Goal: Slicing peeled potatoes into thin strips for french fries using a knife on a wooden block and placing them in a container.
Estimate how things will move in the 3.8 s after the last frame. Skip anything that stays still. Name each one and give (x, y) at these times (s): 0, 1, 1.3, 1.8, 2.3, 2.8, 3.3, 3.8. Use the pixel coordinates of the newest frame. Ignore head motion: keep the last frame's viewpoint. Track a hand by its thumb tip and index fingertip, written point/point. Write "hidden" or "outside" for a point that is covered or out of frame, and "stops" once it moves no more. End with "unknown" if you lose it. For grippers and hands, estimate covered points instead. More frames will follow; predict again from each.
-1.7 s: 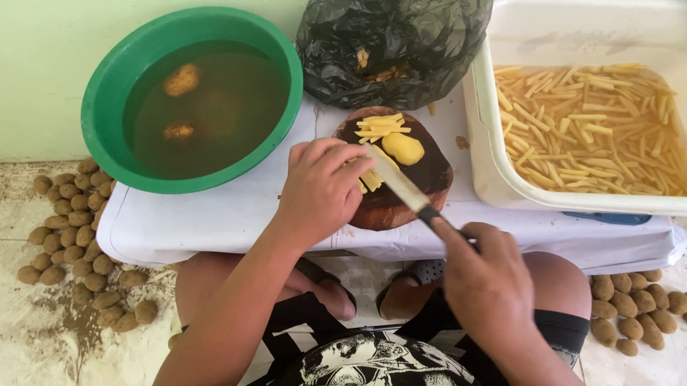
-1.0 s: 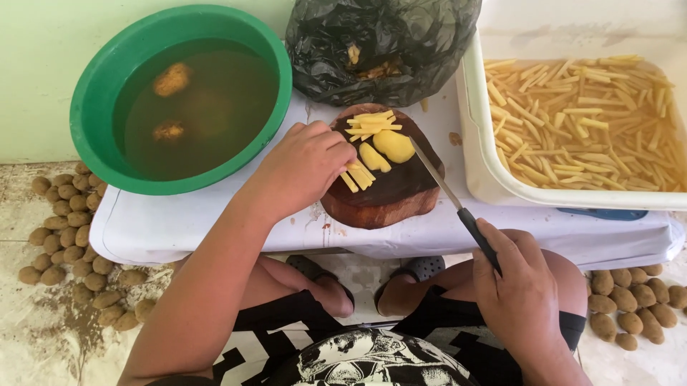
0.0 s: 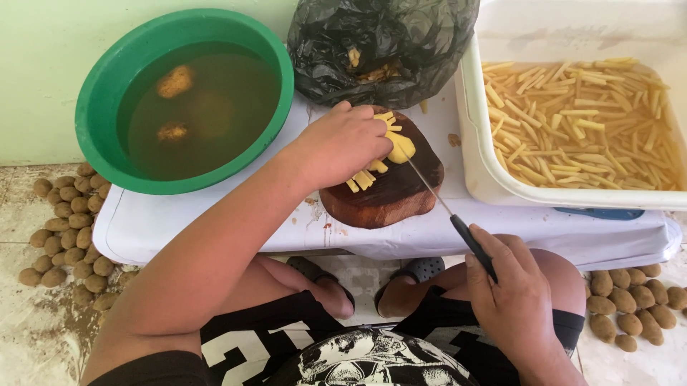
black-handled kitchen knife: (449, 212) (385, 197) (393, 200) (383, 200) (378, 202) (382, 206) (382, 205) (374, 203)
larger bunch of potato strips: (365, 177) (371, 160) stops
flat potato slice: hidden (339, 175) (353, 177) (351, 173) stops
left hand: (371, 159)/(374, 155) (331, 185)/(327, 177) (345, 181)/(351, 169) (337, 178)/(340, 170) (349, 183)/(342, 167) (349, 183)/(347, 167) (348, 181)/(344, 170) (344, 179)/(341, 171)
right hand: (471, 261)/(477, 231) (411, 237)/(408, 205) (415, 243)/(413, 209) (407, 242)/(407, 211) (403, 242)/(396, 210) (406, 251)/(398, 212) (404, 244)/(400, 212) (397, 246)/(391, 211)

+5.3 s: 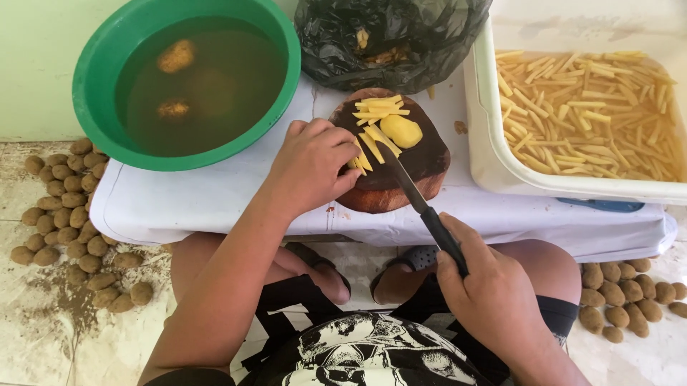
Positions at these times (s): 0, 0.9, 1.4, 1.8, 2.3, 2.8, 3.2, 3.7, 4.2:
black-handled kitchen knife: (422, 206) (382, 185) (377, 187) (391, 182) (384, 181) (382, 184) (379, 186) (374, 187) (390, 182)
right hand: (446, 260)/(451, 220) (402, 227)/(392, 190) (402, 229)/(386, 194) (412, 227)/(408, 188) (403, 225)/(396, 186) (400, 230)/(394, 189) (396, 232)/(390, 192) (395, 232)/(387, 191) (412, 226)/(407, 186)

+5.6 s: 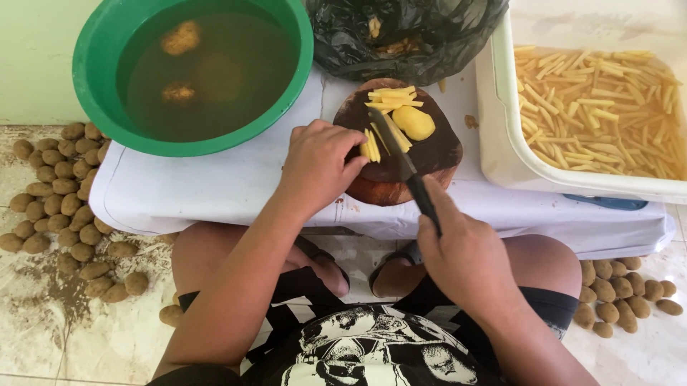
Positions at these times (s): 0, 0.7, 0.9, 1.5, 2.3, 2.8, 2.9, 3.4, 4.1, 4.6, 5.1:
black-handled kitchen knife: (409, 172) (410, 181) (390, 184) (382, 189) (425, 182) (427, 178) (448, 171) (471, 195) (477, 204) (470, 202) (466, 204)
larger bunch of potato strips: (389, 137) (389, 137) (389, 137) (389, 137) (389, 137) (393, 144) (396, 141) (395, 153) (395, 154) (394, 158) (388, 162)
left hand: (362, 160)/(364, 142) (363, 163)/(362, 141) (360, 162)/(357, 151) (355, 159)/(351, 159) (360, 158)/(358, 144) (388, 152)/(399, 143) (379, 143)/(392, 136) (375, 152)/(392, 143) (382, 152)/(395, 140) (386, 158)/(402, 140) (376, 153)/(387, 144)
right hand: (429, 222)/(429, 180) (431, 231)/(434, 188) (411, 229)/(409, 188) (405, 238)/(396, 192) (459, 230)/(445, 196) (461, 224)/(448, 192) (476, 217)/(470, 189) (491, 245)/(494, 217) (497, 256)/(502, 226) (490, 251)/(495, 223) (486, 253)/(492, 224)

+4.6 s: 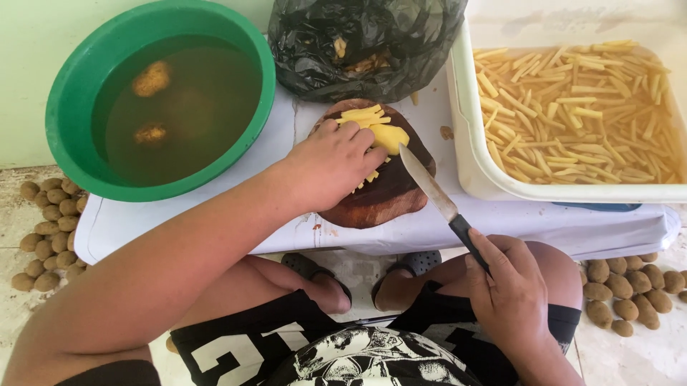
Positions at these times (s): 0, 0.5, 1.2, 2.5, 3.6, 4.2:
black-handled kitchen knife: (449, 211) (446, 213) (447, 210) (475, 218) (470, 255) (471, 255)
larger bunch of potato strips: (367, 173) (360, 178) (357, 185) (351, 189) (509, 113) hidden
left hand: (360, 172)/(375, 153) (349, 168)/(359, 159) (357, 172)/(356, 166) (343, 177)/(341, 175) (489, 114)/(479, 121) (500, 191)/(541, 177)
right hand: (473, 262)/(475, 233) (469, 263)/(473, 233) (468, 261)/(472, 230) (489, 262)/(498, 238) (485, 287)/(488, 266) (485, 287)/(487, 262)

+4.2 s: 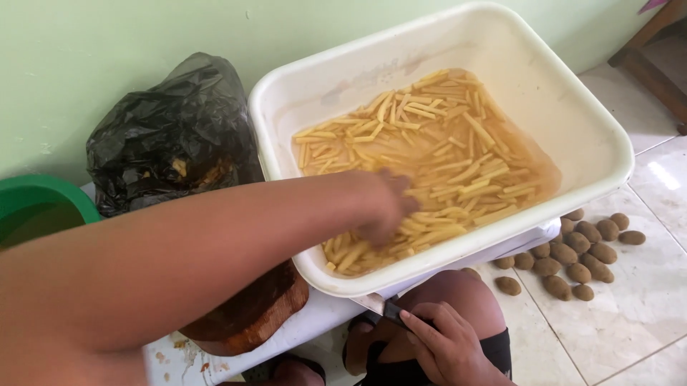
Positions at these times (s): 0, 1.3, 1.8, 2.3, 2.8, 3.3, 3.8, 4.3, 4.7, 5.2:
small bunch of potato strips: (213, 229) (213, 229) (213, 229) (226, 226) (214, 225) (178, 205) (364, 174) hidden hidden hidden
left hand: (372, 248)/(419, 209) (373, 182)/(350, 170) (200, 264)/(228, 206) (210, 247)/(225, 221) (197, 245)/(213, 224) (193, 224)/(187, 208) (325, 167)/(365, 164) (340, 175)/(360, 178) (342, 259)/(363, 249) (425, 194)/(440, 172)

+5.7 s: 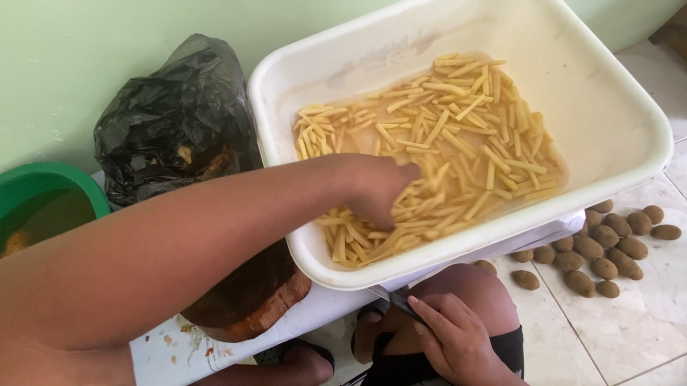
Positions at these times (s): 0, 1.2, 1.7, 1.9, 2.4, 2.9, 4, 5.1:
black-handled kitchen knife: (391, 297) (397, 297) (398, 297) (398, 296) (401, 290) (402, 290) (404, 288) (279, 285)
peeled potato chunk: (252, 237) (252, 237) (252, 237) (252, 237) hidden hidden (260, 232) (243, 256)
left hand: (379, 225)/(412, 182) (473, 198)/(532, 157) (366, 166)/(386, 140) (401, 183)/(395, 169) (388, 189)/(393, 175) (399, 165)/(415, 166) (241, 252)/(251, 220) (238, 286)/(219, 257)
right hand: (418, 327)/(409, 298) (423, 325)/(415, 296) (423, 325)/(415, 298) (425, 325)/(417, 296) (426, 321)/(419, 291) (427, 320)/(420, 292) (429, 320)/(425, 294) (318, 339)/(299, 296)

